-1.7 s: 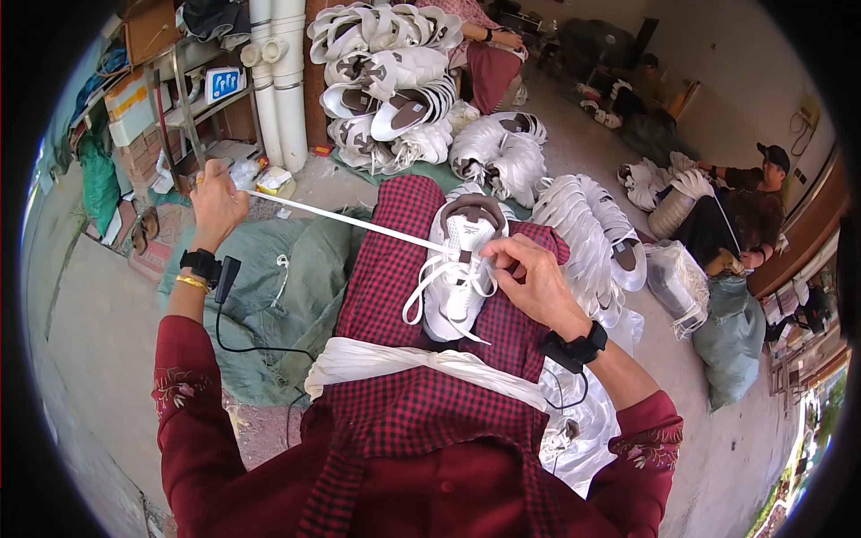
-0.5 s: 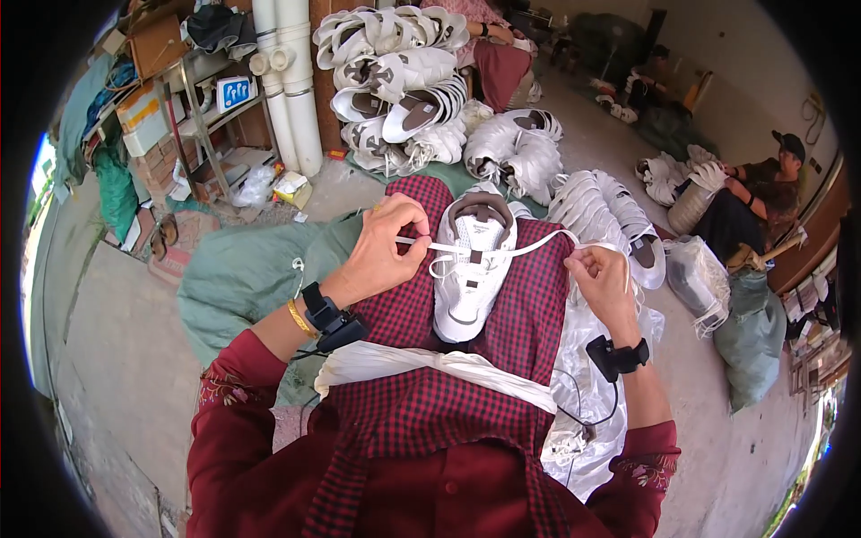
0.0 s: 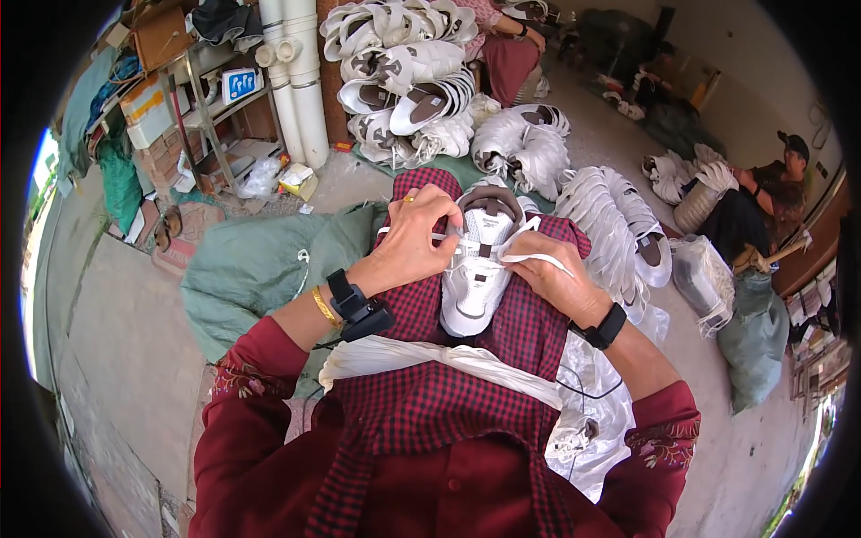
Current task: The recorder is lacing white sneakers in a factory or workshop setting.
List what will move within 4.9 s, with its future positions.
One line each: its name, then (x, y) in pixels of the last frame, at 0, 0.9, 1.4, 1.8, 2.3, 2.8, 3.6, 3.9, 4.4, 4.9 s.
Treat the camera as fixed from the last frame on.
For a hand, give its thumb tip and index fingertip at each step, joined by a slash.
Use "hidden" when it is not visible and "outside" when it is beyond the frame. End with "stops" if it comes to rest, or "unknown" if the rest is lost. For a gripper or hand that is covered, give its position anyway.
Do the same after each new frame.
left hand: (449, 239)/(450, 225) (450, 244)/(450, 231) (461, 252)/(456, 244) (457, 252)/(444, 248) (440, 242)/(449, 224) (404, 162)/(406, 158) (412, 199)/(413, 166) (410, 202)/(410, 170) (413, 206)/(414, 174) (411, 209)/(406, 181)
right hand: (509, 267)/(507, 256) (514, 269)/(509, 261) (517, 270)/(518, 257) (514, 269)/(520, 264) (520, 251)/(506, 230) (522, 272)/(509, 251) stops

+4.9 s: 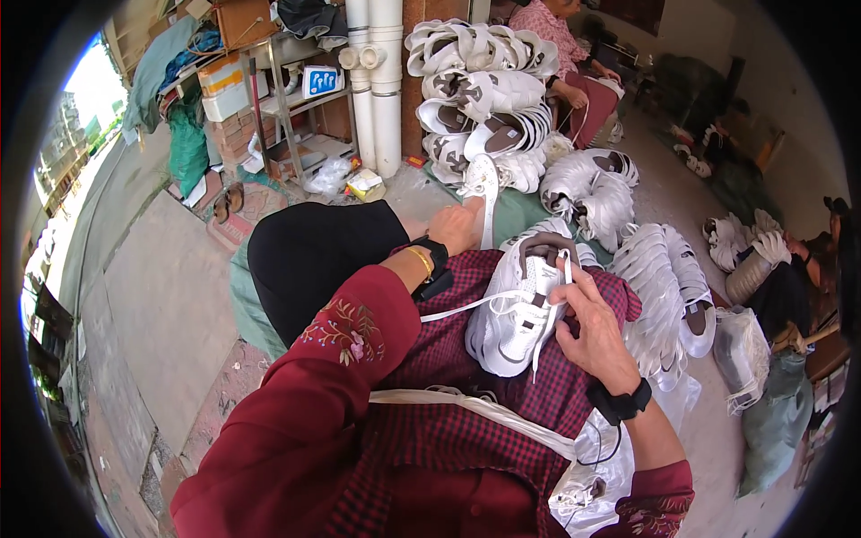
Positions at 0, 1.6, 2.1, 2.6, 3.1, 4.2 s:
white shoelace: (530, 303) (532, 305) (563, 297) (544, 298) (535, 296) (517, 292)
left hand: (472, 239)/(472, 210) (538, 240)/(534, 223) (539, 276)/(544, 246) (504, 290)/(504, 272) (472, 268)/(478, 262) (266, 233)/(268, 225)
right hand: (565, 323)/(557, 302) (570, 316)/(560, 292) (653, 301)/(653, 291) (657, 322)/(660, 297) (577, 309)/(580, 301) (742, 371)/(742, 376)

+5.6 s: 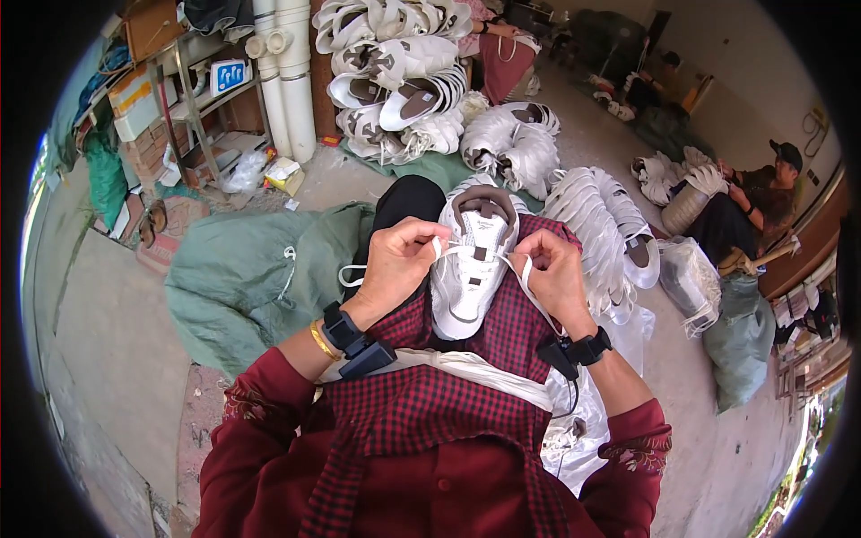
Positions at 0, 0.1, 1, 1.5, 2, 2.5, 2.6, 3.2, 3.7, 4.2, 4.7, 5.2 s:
white shoelace: (476, 253) (475, 252) (478, 250) (476, 251) (472, 247) (490, 253) (492, 251) (491, 252) (491, 265) (497, 254) (489, 257) (480, 246)
left hand: (440, 241)/(450, 235) (438, 241)/(447, 234) (445, 239)/(463, 226) (444, 244)/(451, 233) (443, 239)/(461, 228) (488, 212)/(492, 206) (484, 206)/(487, 201) (484, 231)/(481, 227) (487, 247)/(483, 245) (478, 238)/(472, 236) (489, 251)/(488, 236) (345, 181)/(344, 178)
right hand: (512, 257)/(519, 256) (508, 255)/(514, 253) (503, 258)/(500, 234) (507, 238)/(496, 228) (523, 210)/(528, 204) (548, 228)/(537, 216) (531, 232)/(523, 208) (502, 265)/(496, 231) (500, 260)/(505, 236) (507, 234)/(504, 237) (510, 259)/(505, 256) (535, 242)/(533, 235)

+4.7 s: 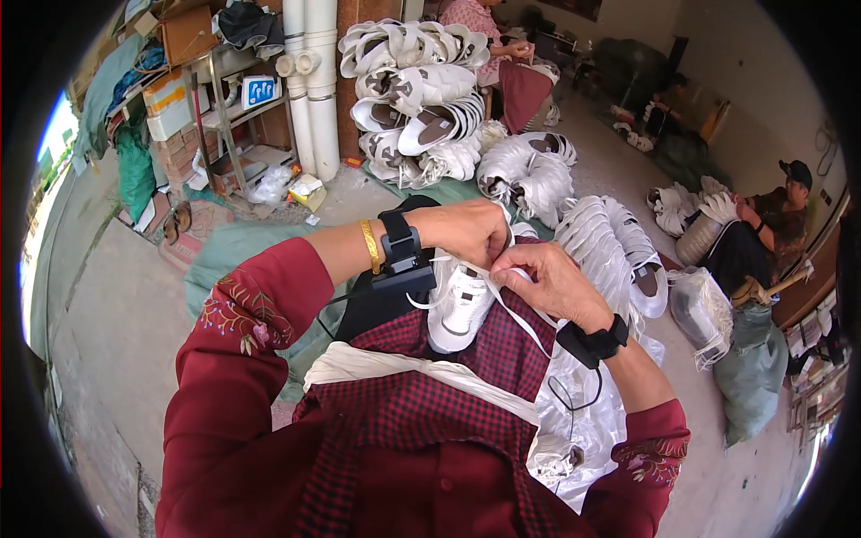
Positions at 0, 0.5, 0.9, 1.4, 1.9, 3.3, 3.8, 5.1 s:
left hand: (486, 270)/(487, 256) (356, 197)/(356, 194) (336, 210)/(339, 208) (434, 248)/(448, 228) (363, 236)/(367, 225) (443, 243)/(451, 235) stops
right hand: (502, 276)/(499, 273) (529, 262)/(528, 255) (615, 243)/(616, 239) (615, 265)/(614, 257) (527, 253)/(531, 248) (506, 261)/(508, 245) (508, 268)/(509, 246) (543, 240)/(542, 231)

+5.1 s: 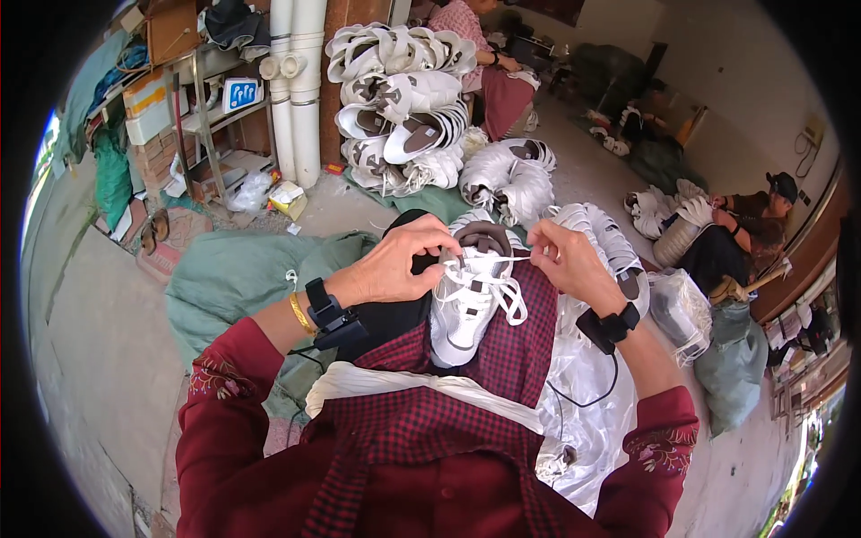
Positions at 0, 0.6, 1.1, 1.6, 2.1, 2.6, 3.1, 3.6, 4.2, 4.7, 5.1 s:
white sneaker upper with brown lining: (470, 295) (465, 301) (466, 296) (459, 298) (468, 289) (565, 261) (550, 261) (477, 314) hidden hidden hidden
white shoelace: (482, 281) (492, 288) (475, 283) (462, 285) (490, 280) (608, 267) (590, 261) hidden hidden hidden hidden
white sneaker upper with brown lining: hidden hidden hidden hidden hidden (461, 300) (422, 183) (421, 258) (470, 295) stops
left hand: (443, 261)/(455, 256) (486, 269)/(484, 267) (432, 237)/(436, 216) (416, 261)/(419, 246) (425, 270)/(425, 267) (484, 250)/(474, 250) (361, 146)/(387, 154) (382, 188)/(397, 201) (485, 236)/(461, 233) (478, 222)/(462, 216) (434, 306)/(435, 304)
right hand: (540, 254)/(539, 244) (501, 281)/(507, 264) (488, 247)/(495, 236) (478, 286)/(473, 245) (493, 269)/(500, 263) (605, 262)/(596, 247) (588, 244)/(579, 230) (468, 268)/(469, 245) (512, 261)/(516, 238) (504, 244)/(506, 236) (475, 377)/(478, 375)

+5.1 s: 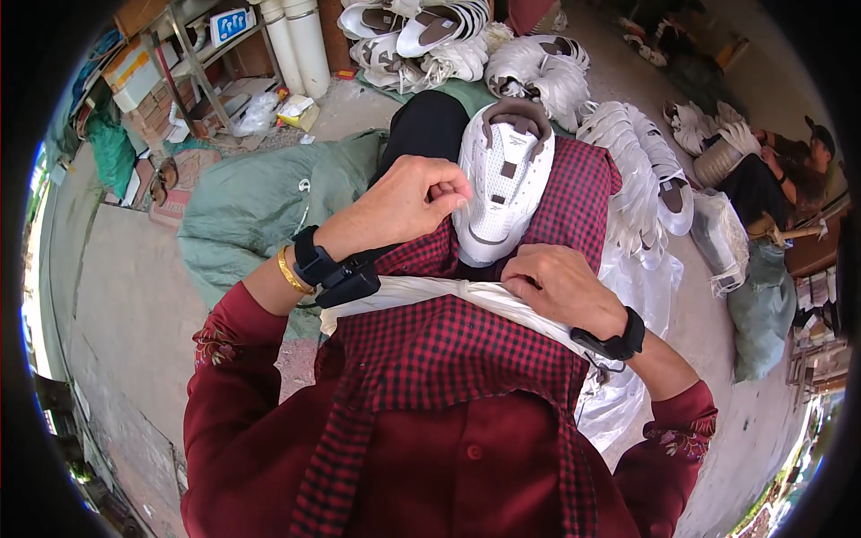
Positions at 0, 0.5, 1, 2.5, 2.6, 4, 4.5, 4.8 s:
white shoelace: hidden (491, 274) (614, 175) (515, 209) (512, 209) (526, 210) (515, 210) (504, 202)
left hand: (463, 199)/(464, 197) (507, 223)/(510, 212) (489, 169)/(493, 218) (492, 213)/(499, 197) (490, 213)/(501, 193) (482, 213)/(497, 202) (484, 213)/(496, 202) (484, 210)/(491, 196)
right hand: (511, 282)/(515, 280) (512, 277)/(512, 275) (744, 185)/(739, 183) (516, 216)/(517, 217) (518, 215)/(519, 214) (522, 211)/(529, 208) (519, 217)/(523, 211) (510, 210)/(515, 201)

